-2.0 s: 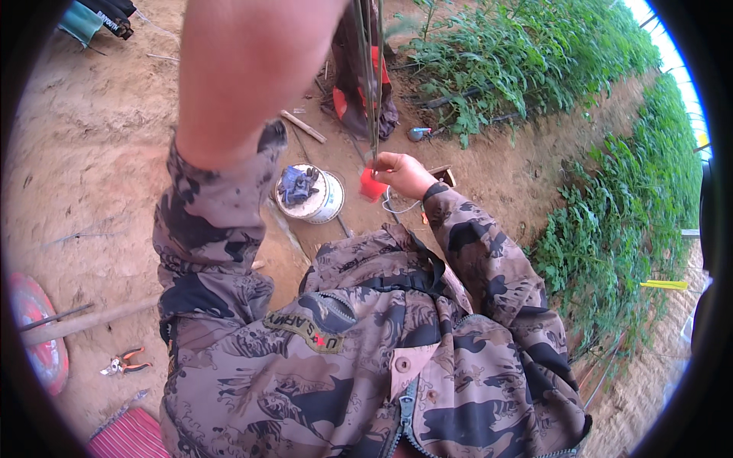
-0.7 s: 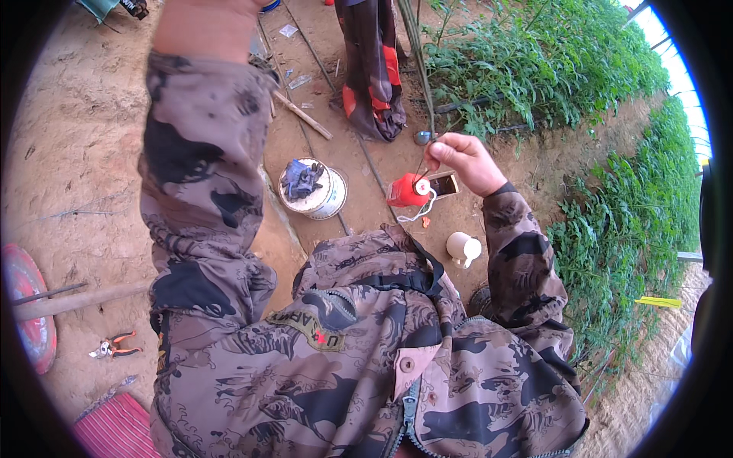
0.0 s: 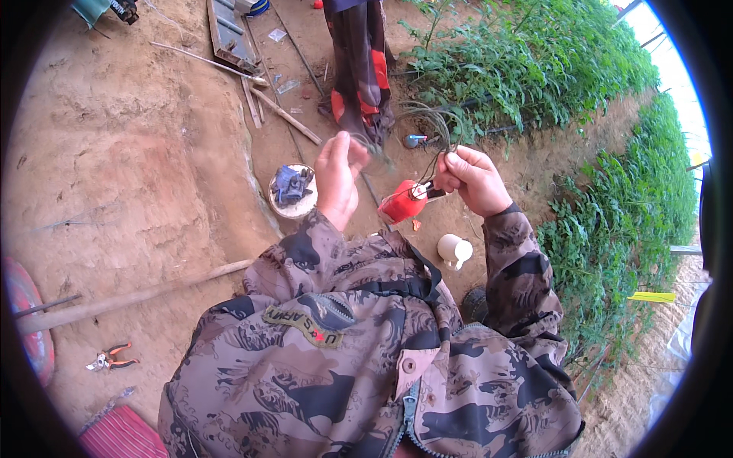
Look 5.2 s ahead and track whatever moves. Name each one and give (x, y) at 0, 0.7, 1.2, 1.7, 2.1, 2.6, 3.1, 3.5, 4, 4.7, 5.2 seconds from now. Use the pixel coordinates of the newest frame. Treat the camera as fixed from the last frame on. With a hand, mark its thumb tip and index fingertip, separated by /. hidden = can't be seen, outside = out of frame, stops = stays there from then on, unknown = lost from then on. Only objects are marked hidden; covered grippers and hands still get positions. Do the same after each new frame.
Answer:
red plastic bottle with green cord strap: (403, 203) (397, 208) (401, 214) (401, 205) (405, 204) (404, 196) (418, 190) (411, 198) (397, 195) (404, 201) (395, 202)
left hand: (342, 133)/(352, 140) (411, 155)/(418, 161) (392, 154)/(395, 164) (323, 118)/(329, 137) (263, 92)/(274, 106) (256, 106)/(261, 109) (303, 89)/(315, 91) (369, 59)/(371, 45) (384, 79)/(395, 59) (437, 117)/(439, 85) (435, 126)/(439, 119)
right hand: (448, 156)/(441, 168) (440, 174)/(435, 187) (453, 168)/(439, 170) (468, 157)/(463, 163) (484, 165)/(483, 177) (536, 169)/(529, 184) (508, 145)/(500, 155) (541, 151)/(529, 148) (514, 149)/(500, 152) (482, 83)/(452, 74) (483, 113)/(468, 109)

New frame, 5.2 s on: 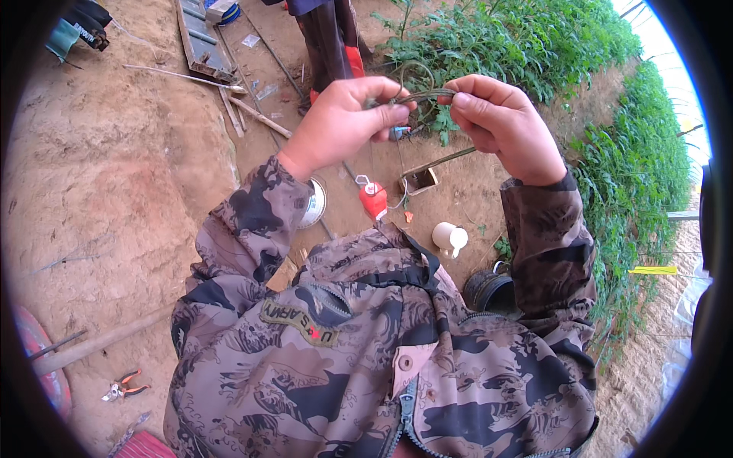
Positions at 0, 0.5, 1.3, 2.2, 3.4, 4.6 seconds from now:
red plastic bottle with green cord strap: (373, 199) (359, 184) (362, 190) hidden hidden (350, 267)
left hand: (408, 114)/(412, 107) (398, 93)/(403, 89) (381, 110)/(380, 84) outside (432, 153)/(432, 148) (353, 286)/(338, 286)
right hand: (457, 95)/(441, 93) (398, 133)/(401, 141) (372, 41)/(359, 71) (355, 323)/(327, 306) (612, 321)/(593, 311) (420, 231)/(417, 236)

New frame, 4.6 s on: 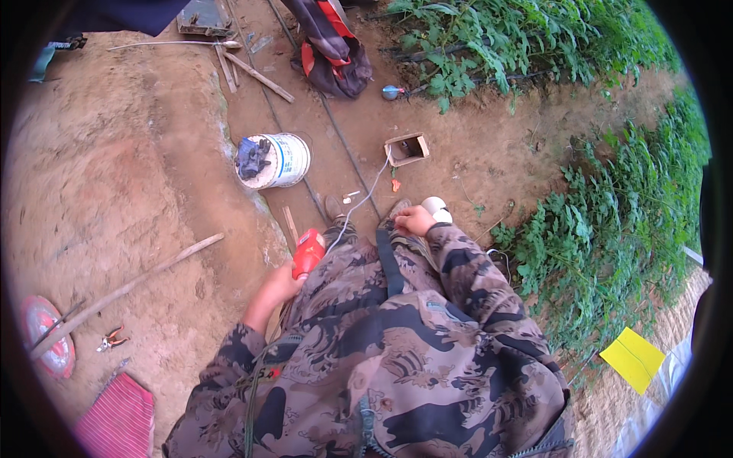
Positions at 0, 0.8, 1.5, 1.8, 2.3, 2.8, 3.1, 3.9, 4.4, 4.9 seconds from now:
red plastic bottle with green cord strap: (308, 253) (286, 281) (295, 246) (271, 234) (209, 236) (217, 251) (256, 245) (274, 254) (288, 255) (289, 251)
metal syringe gun with tube: hidden hidden (412, 150) (370, 125) (229, 167) (231, 206) (266, 244) (285, 254) (302, 256) (302, 255)
dark gray work glove: (261, 155) (261, 155) (261, 155) (261, 155) (261, 155) (261, 155) (261, 155) (266, 151) (270, 175) (253, 171)
left hand: (307, 275)/(296, 270) (302, 310)/(294, 309) (293, 279)/(287, 285) (273, 252)/(268, 259) (224, 197)/(231, 194) (226, 223)/(234, 226) (263, 254)/(271, 253) (284, 261)/(292, 257) (300, 266)/(307, 260) (300, 264)/(309, 261)
right hand: (398, 219)/(395, 222) (413, 150)/(412, 149) (411, 160)/(407, 158) (347, 139)/(354, 131) (225, 182)/(231, 172) (234, 193)/(240, 205) (273, 158)/(278, 158) (268, 148)/(270, 143) (273, 172)/(276, 171) (261, 151)/(258, 144)

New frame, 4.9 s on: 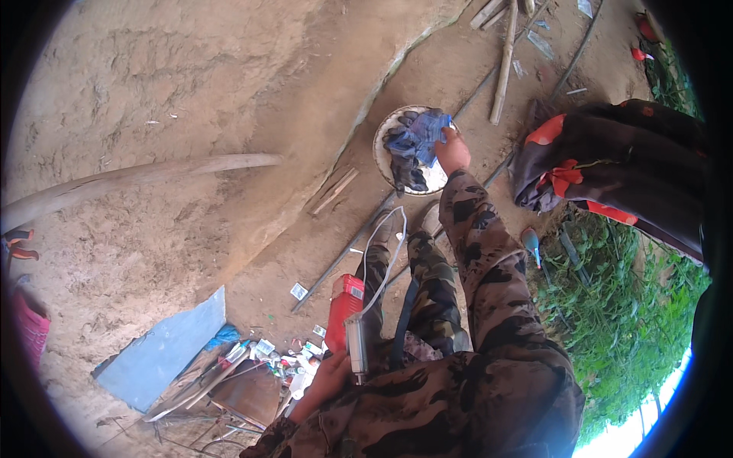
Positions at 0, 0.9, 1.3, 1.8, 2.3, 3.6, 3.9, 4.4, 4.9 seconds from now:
red plastic bottle with green cord strap: (344, 311) (368, 349) (561, 341) (688, 298) hidden hidden hidden hidden hidden
metal syringe gun with tube: (356, 345) (482, 346) (632, 322) hidden hidden hidden hidden hidden hidden
blue-purple work glove: (424, 135) (578, 221) (599, 270) (663, 258) hidden hidden hidden hidden hidden
left hand: (350, 359)/(358, 359) (455, 366)/(449, 372) (615, 338)/(599, 351) unknown
right hand: (436, 145)/(442, 130) (579, 243)/(577, 241) (592, 281)/(593, 283) (654, 275)/(652, 276) (692, 141)/(692, 146) unknown

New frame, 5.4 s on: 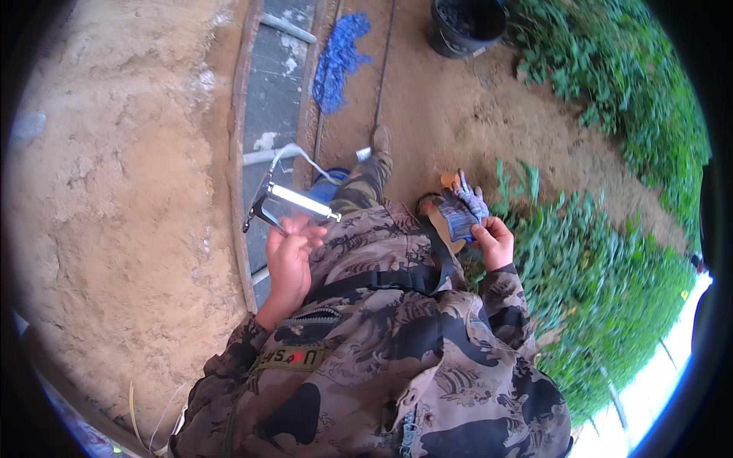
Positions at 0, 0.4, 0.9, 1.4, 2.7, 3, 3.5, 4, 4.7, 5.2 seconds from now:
red plastic bottle with green cord strap: hidden (289, 93) hidden hidden hidden hidden outside hidden hidden hidden
metal syringe gun with tube: (293, 206) (267, 73) outside outside outside outside outside (390, 37) (487, 326) (400, 406)
blue-purple work glove: (463, 211) (480, 76) outside outside outside outside outside (329, 42) (454, 324) (381, 400)
left hand: (301, 237)/(292, 227) (276, 105)/(266, 93) outside outside outside outside outside (350, 12)/(353, 30) (461, 311)/(460, 311) (380, 398)/(383, 394)
right hand: (476, 225)/(480, 228) (495, 87)/(499, 91) outside outside outside outside outside outside (292, 298)/(296, 292) (284, 334)/(287, 329)

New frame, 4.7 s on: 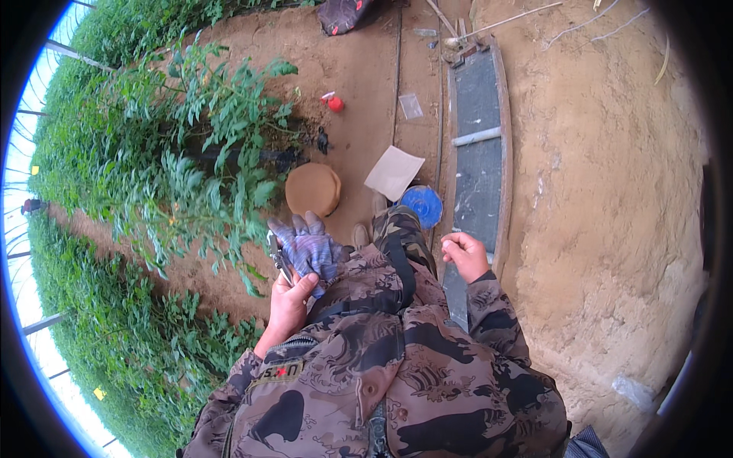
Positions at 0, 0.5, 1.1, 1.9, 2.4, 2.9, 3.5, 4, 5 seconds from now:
metal syringe gun with tube: (279, 259) (329, 93) outside outside outside hidden hidden hidden outside
blue-purple work glove: (307, 251) (353, 90) outside outside outside hidden hidden hidden outside
left hand: (310, 278)/(307, 266) (357, 108)/(352, 105) outside outside outside outside outside outside outside
right hand: (445, 242)/(442, 242) (464, 148)/(461, 150) outside outside outside outside unknown

